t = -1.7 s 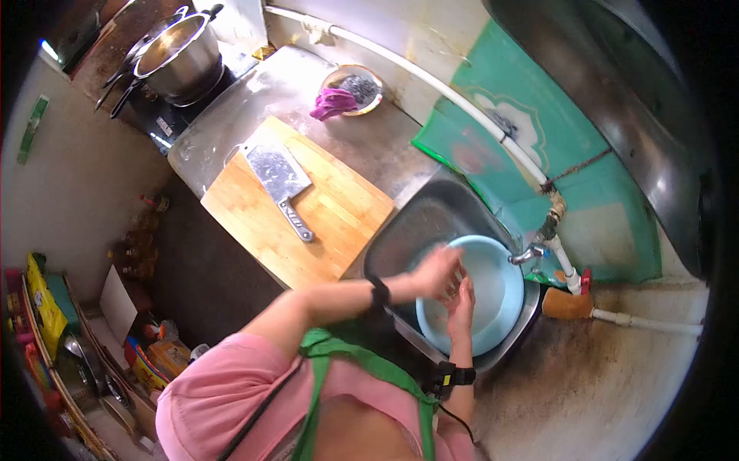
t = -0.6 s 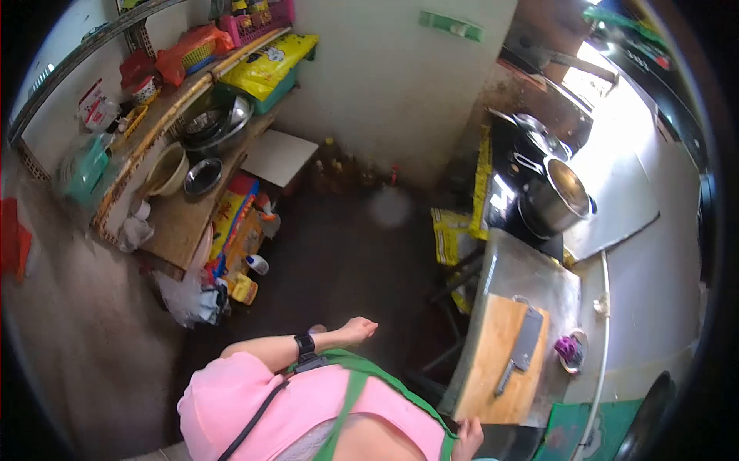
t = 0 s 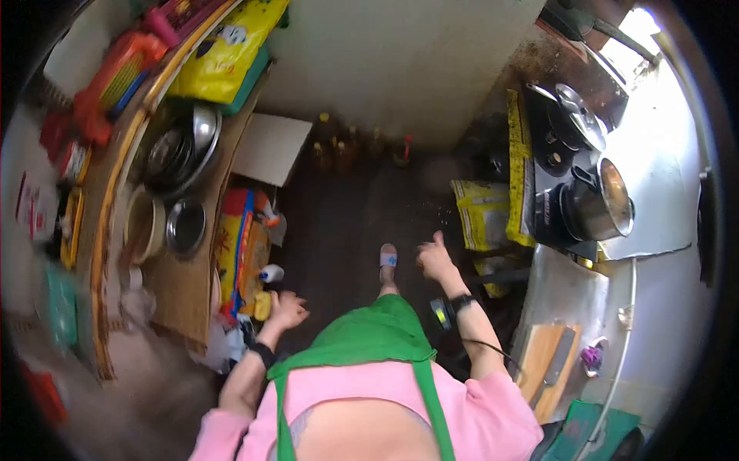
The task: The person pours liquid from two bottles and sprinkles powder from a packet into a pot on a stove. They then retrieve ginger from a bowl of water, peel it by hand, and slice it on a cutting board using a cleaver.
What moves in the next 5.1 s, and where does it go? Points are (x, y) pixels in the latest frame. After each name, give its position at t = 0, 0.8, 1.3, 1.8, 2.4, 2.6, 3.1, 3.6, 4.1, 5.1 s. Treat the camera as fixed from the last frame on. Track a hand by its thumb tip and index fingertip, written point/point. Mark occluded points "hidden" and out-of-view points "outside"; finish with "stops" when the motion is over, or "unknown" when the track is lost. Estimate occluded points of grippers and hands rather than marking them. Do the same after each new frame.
large plastic soy sauce bottle with red neck: (403, 153) (403, 153) (403, 153) (421, 143) (498, 112) (534, 115) (586, 134) (592, 139) (591, 136) (590, 130)
red bottle cap: (409, 139) (409, 139) (409, 139) (408, 168) (470, 146) (496, 136) (545, 246) (557, 277) (554, 272) (549, 271)
left hand: (312, 299)/(314, 299) (396, 155)/(397, 161) (406, 157)/(403, 159) (422, 143)/(417, 143) (507, 108)/(501, 105) (543, 110)/(541, 111) (600, 135)/(592, 126) (609, 155)/(598, 145) stops
right hand: (414, 253)/(411, 247) (444, 238)/(443, 238) (432, 260)/(429, 262) (437, 131)/(442, 133) (527, 112)/(533, 97) (573, 119)/(576, 107) (612, 213)/(620, 207) (613, 242)/(618, 239) (610, 242)/(614, 239) (606, 245)/(610, 242)

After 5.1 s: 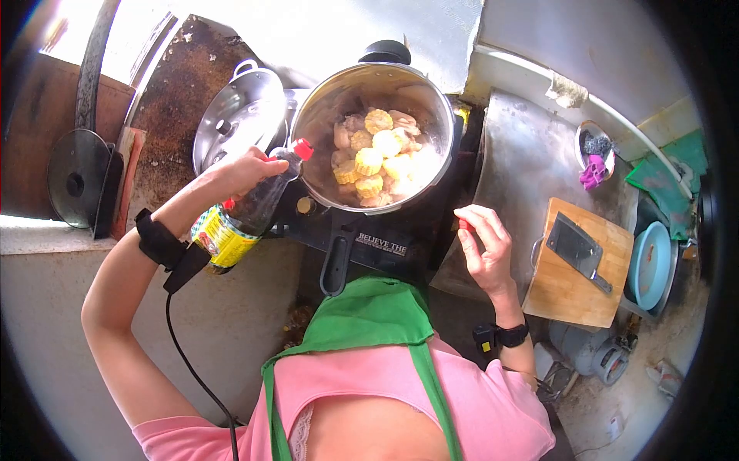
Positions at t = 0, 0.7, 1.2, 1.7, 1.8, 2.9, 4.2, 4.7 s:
large plastic soy sauce bottle with red neck: (246, 209) (252, 182) (256, 174) (258, 219) (259, 236) (288, 347) (298, 285) (298, 285)
red bottle cap: (463, 224) (462, 221) (463, 221) (419, 228) (384, 229) (279, 338) (261, 312) hidden
left hand: (288, 165)/(264, 181) (298, 131)/(264, 143) (294, 119)/(262, 135) (247, 202)/(244, 221) (248, 230)/(244, 245) (288, 345)/(290, 349) (335, 357)/(340, 354) (338, 433)/(346, 432)
right hand: (465, 229)/(463, 213) (464, 224)/(463, 209) (465, 224)/(465, 210) (409, 240)/(402, 212) (369, 249)/(360, 219) (281, 342)/(272, 334) (292, 328)/(295, 328) (265, 438)/(258, 439)

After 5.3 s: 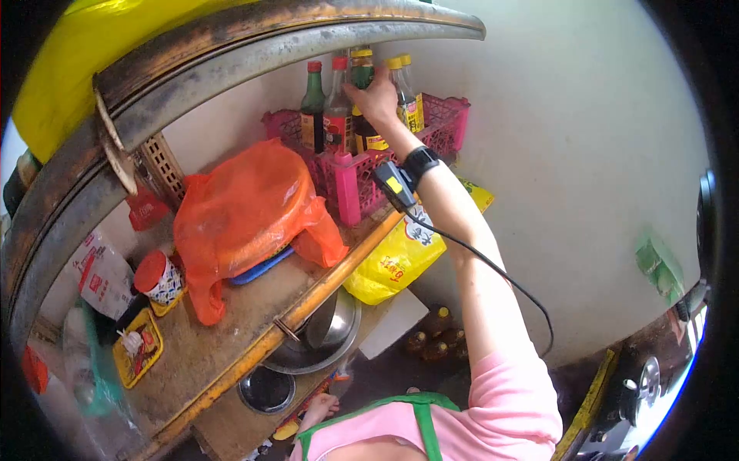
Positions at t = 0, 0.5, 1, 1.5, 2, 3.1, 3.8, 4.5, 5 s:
oyster sauce bottle with yellow-green label: (367, 109) (420, 102) (569, 360) (603, 448) (612, 460) hidden hidden hidden hidden
yellow bottle cap: (361, 53) (480, 68) (627, 354) hidden hidden hidden hidden hidden hidden
left hand: (335, 397)/(336, 402) (342, 394)/(340, 396) (540, 405)/(569, 345) (590, 454)/(609, 439) unknown
right hand: (347, 85)/(374, 72) (433, 74)/(449, 69) (605, 358)/(608, 352) unknown

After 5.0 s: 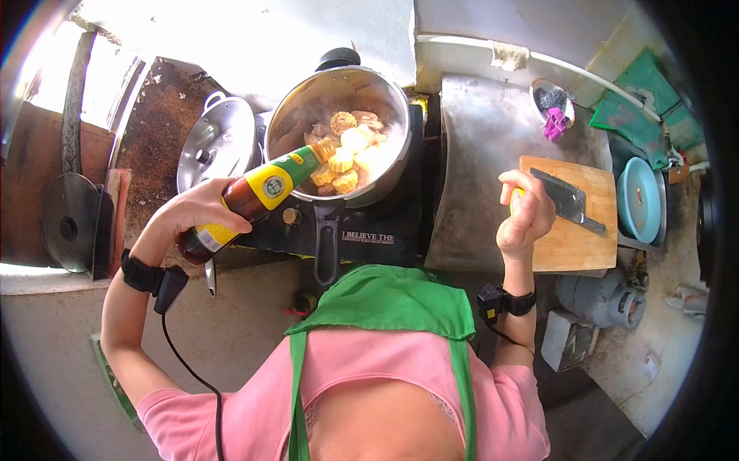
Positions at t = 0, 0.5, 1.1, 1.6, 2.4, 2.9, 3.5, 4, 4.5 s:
oyster sauce bottle with yellow-green label: (255, 197) (267, 189) (275, 184) (260, 205) (255, 154) (271, 171) (268, 211) (272, 203) (252, 202)
yellow bottle cap: (517, 198) (519, 197) (521, 198) (505, 189) (504, 185) (503, 186) (477, 181) (442, 198) (408, 179)
left hand: (250, 232)/(254, 202) (262, 224)/(266, 195) (272, 215)/(275, 189) (259, 239)/(262, 212) (256, 180)/(256, 159) (259, 206)/(264, 174) (247, 223)/(285, 217) (272, 209)/(283, 201) (233, 215)/(259, 224)
right hand: (528, 188)/(509, 177) (529, 186)/(509, 177) (532, 187)/(512, 178) (515, 178)/(495, 171) (513, 174)/(497, 167) (512, 176)/(495, 167) (488, 166)/(467, 162) (459, 174)/(432, 182) (425, 146)/(397, 159)

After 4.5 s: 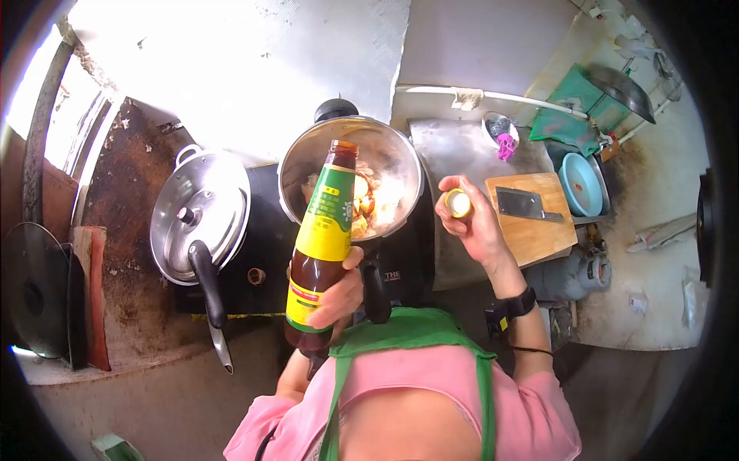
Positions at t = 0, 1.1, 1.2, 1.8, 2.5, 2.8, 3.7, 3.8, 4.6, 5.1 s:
oyster sauce bottle with yellow-green label: (323, 244) (378, 383) (395, 428) outside hidden hidden hidden hidden hidden hidden
yellow bottle cap: (457, 203) (391, 400) outside outside hidden hidden hidden hidden hidden hidden
left hand: (293, 264)/(341, 264) (412, 416)/(367, 393) (429, 445)/(389, 427) outside outside outside outside outside outside outside
right hand: (468, 175)/(445, 189) (365, 381)/(362, 369) (371, 447)/(366, 438) outside unknown

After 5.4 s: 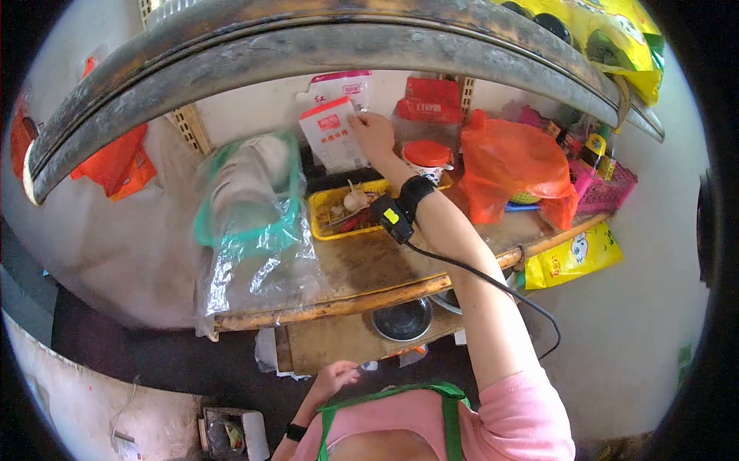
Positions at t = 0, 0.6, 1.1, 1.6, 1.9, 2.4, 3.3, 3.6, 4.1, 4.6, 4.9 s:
white seasoning packet with red stripe: (335, 136) (571, 311) outside hidden hidden hidden hidden hidden hidden hidden hidden
left hand: (354, 371)/(356, 367) (509, 387)/(520, 338) unknown
right hand: (347, 120)/(356, 125) (597, 306)/(584, 314) unknown

